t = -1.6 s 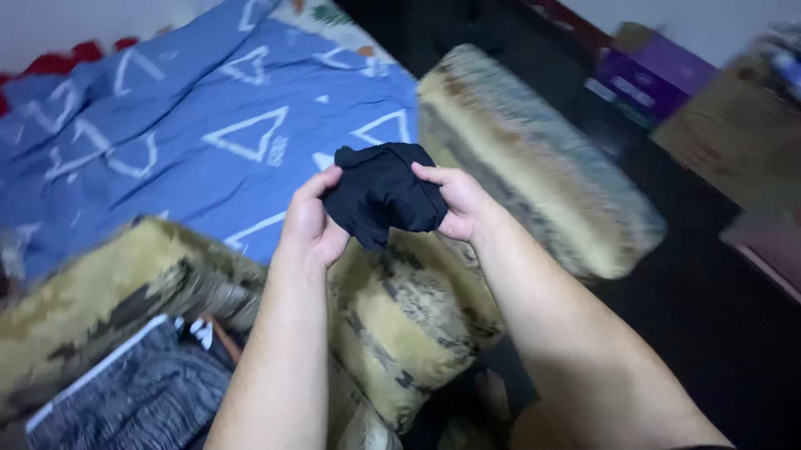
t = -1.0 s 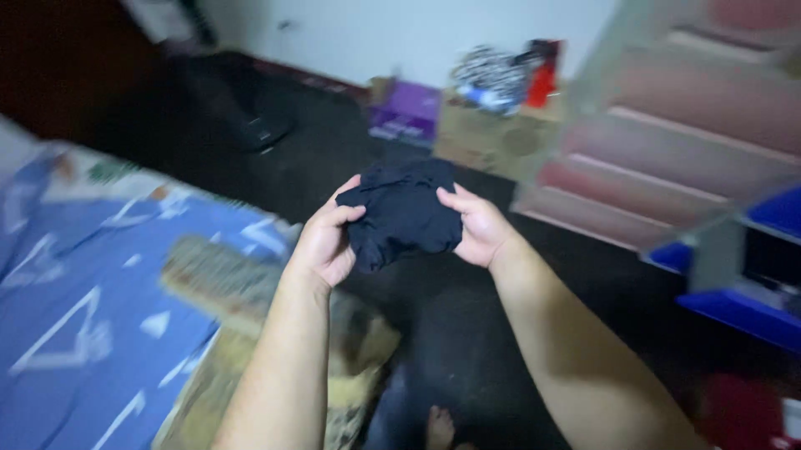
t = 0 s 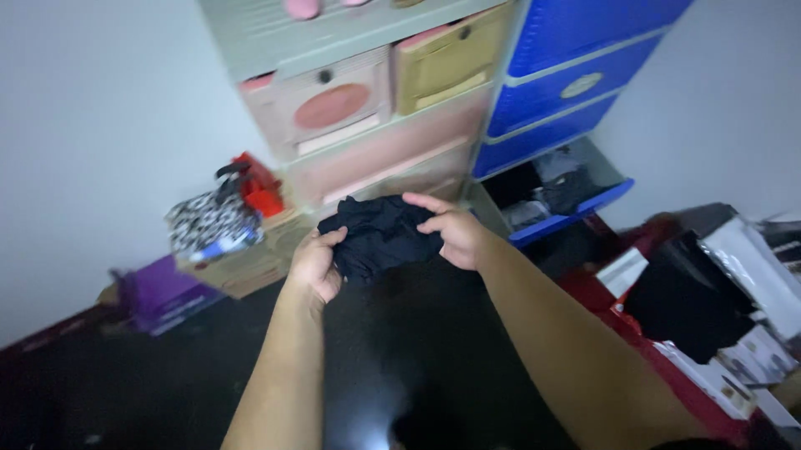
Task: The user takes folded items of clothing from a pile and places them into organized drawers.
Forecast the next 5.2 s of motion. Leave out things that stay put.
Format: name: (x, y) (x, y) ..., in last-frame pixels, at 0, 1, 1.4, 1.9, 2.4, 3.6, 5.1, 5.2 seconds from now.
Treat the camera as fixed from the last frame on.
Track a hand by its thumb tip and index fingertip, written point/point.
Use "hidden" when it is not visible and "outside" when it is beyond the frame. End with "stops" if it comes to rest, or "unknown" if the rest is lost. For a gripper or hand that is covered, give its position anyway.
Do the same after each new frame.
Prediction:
black folded garment: (382, 235) (553, 151) (584, 136) (591, 151) (580, 174) (588, 153) hidden hidden
left hand: (345, 228)/(348, 212) (512, 165)/(508, 151) (544, 153)/(550, 148) (563, 182)/(555, 163) (562, 200)/(554, 182) (501, 191)/(482, 179) outside outside
right hand: (421, 229)/(399, 198) (572, 168)/(558, 149) (599, 153)/(588, 136) (598, 172)/(589, 156) (586, 189)/(578, 173) (539, 170)/(535, 150) outside outside

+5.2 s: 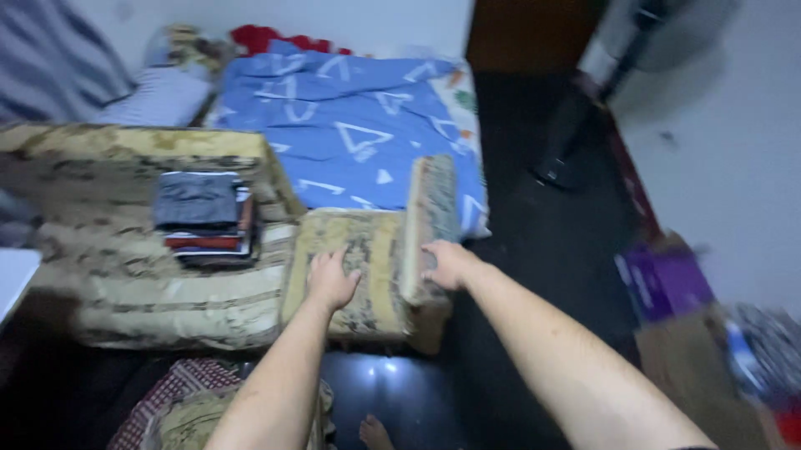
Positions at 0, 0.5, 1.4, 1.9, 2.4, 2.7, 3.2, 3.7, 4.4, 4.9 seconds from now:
gray striped folded shorts: (198, 200) (198, 200) (198, 200) (198, 200) (212, 193) (190, 211) (210, 180) (238, 163) (434, 219) (656, 409)
left hand: (359, 274)/(344, 246) (278, 260)/(262, 240) (221, 223)/(206, 212) (208, 215)/(196, 205) (206, 233)/(207, 232) (217, 222)/(224, 215) (187, 193)/(205, 176) (180, 178)/(215, 142) (394, 186)/(416, 182) (588, 309)/(614, 322)
right hand: (425, 278)/(425, 246) (336, 259)/(332, 233) (243, 232)/(235, 207) (213, 225)/(212, 193) (226, 193)/(234, 201) (213, 212)/(215, 210) (248, 163)/(241, 180) (286, 154)/(278, 159) (483, 222)/(472, 220) (693, 444)/(697, 407)

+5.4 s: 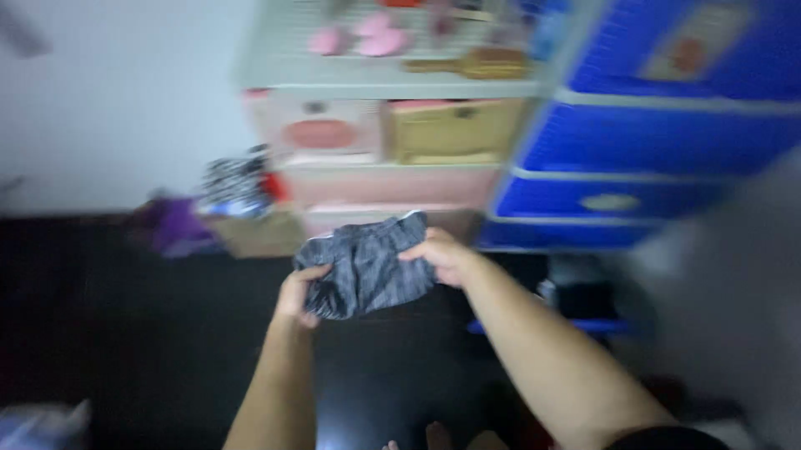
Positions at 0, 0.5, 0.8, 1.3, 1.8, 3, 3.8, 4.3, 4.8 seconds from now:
gray striped folded shorts: (367, 266) (498, 258) (535, 264) (527, 287) (518, 299) (521, 284) hidden hidden hidden
left hand: (328, 267)/(335, 257) (463, 252)/(466, 244) (502, 263)/(502, 247) (499, 289)/(494, 272) (487, 303)/(490, 287) (447, 276)/(434, 265) (149, 429)/(104, 428) outside outside
right hand: (402, 259)/(392, 247) (526, 260)/(524, 250) (561, 265)/(578, 241) (549, 295)/(543, 284) (539, 308)/(532, 296) (484, 279)/(491, 266) (190, 379)/(186, 347) outside outside

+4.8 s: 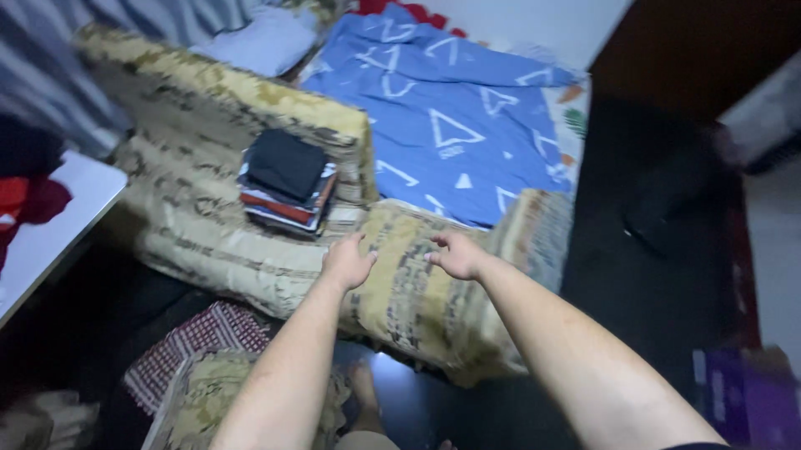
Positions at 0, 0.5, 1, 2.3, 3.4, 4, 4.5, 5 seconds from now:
black folded shorts: (287, 164) (287, 164) (287, 164) (299, 165) (296, 146) (371, 164) (507, 229) (663, 365)
left hand: (376, 255)/(363, 233) (314, 216)/(306, 205) (282, 200)/(282, 191) (295, 192)/(280, 185) (271, 164)/(289, 154) (317, 151)/(347, 139) (462, 183)/(498, 194) (618, 305)/(628, 314)
right hand: (427, 258)/(434, 239) (342, 216)/(346, 189) (286, 198)/(291, 159) (313, 168)/(316, 170) (301, 180)/(287, 156) (434, 144)/(385, 163) (543, 223)/(522, 226) (740, 382)/(699, 364)

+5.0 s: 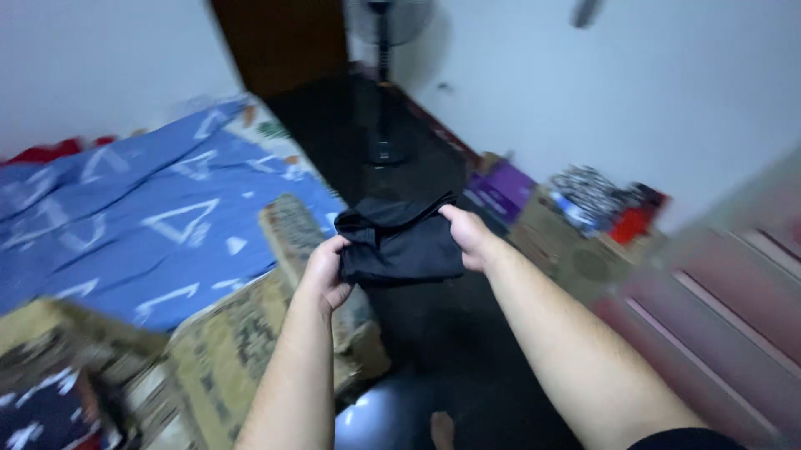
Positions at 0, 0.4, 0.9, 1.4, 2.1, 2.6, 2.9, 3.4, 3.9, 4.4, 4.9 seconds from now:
black folded shorts: (399, 241) (534, 296) (792, 416) outside outside outside outside outside outside outside outside
left hand: (352, 235)/(364, 233) (503, 271)/(515, 279) (765, 378)/(778, 357) outside outside outside outside outside outside outside (708, 414)/(702, 371)
right hand: (437, 207)/(419, 219) (576, 285)/(550, 295) outside outside outside outside outside outside outside outside outside

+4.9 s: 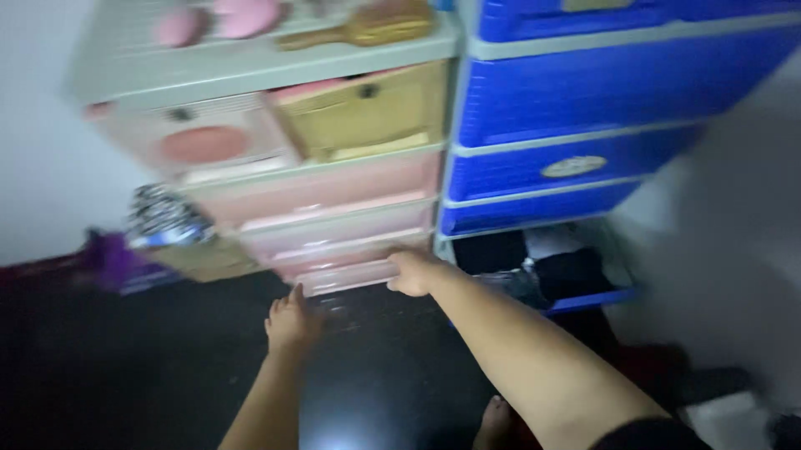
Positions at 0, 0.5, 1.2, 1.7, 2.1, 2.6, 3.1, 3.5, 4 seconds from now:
left hand: (323, 312)/(296, 284) outside/(101, 445) outside outside outside outside outside outside outside
right hand: (389, 286)/(392, 263) (211, 377)/(202, 344) outside outside outside outside outside outside outside

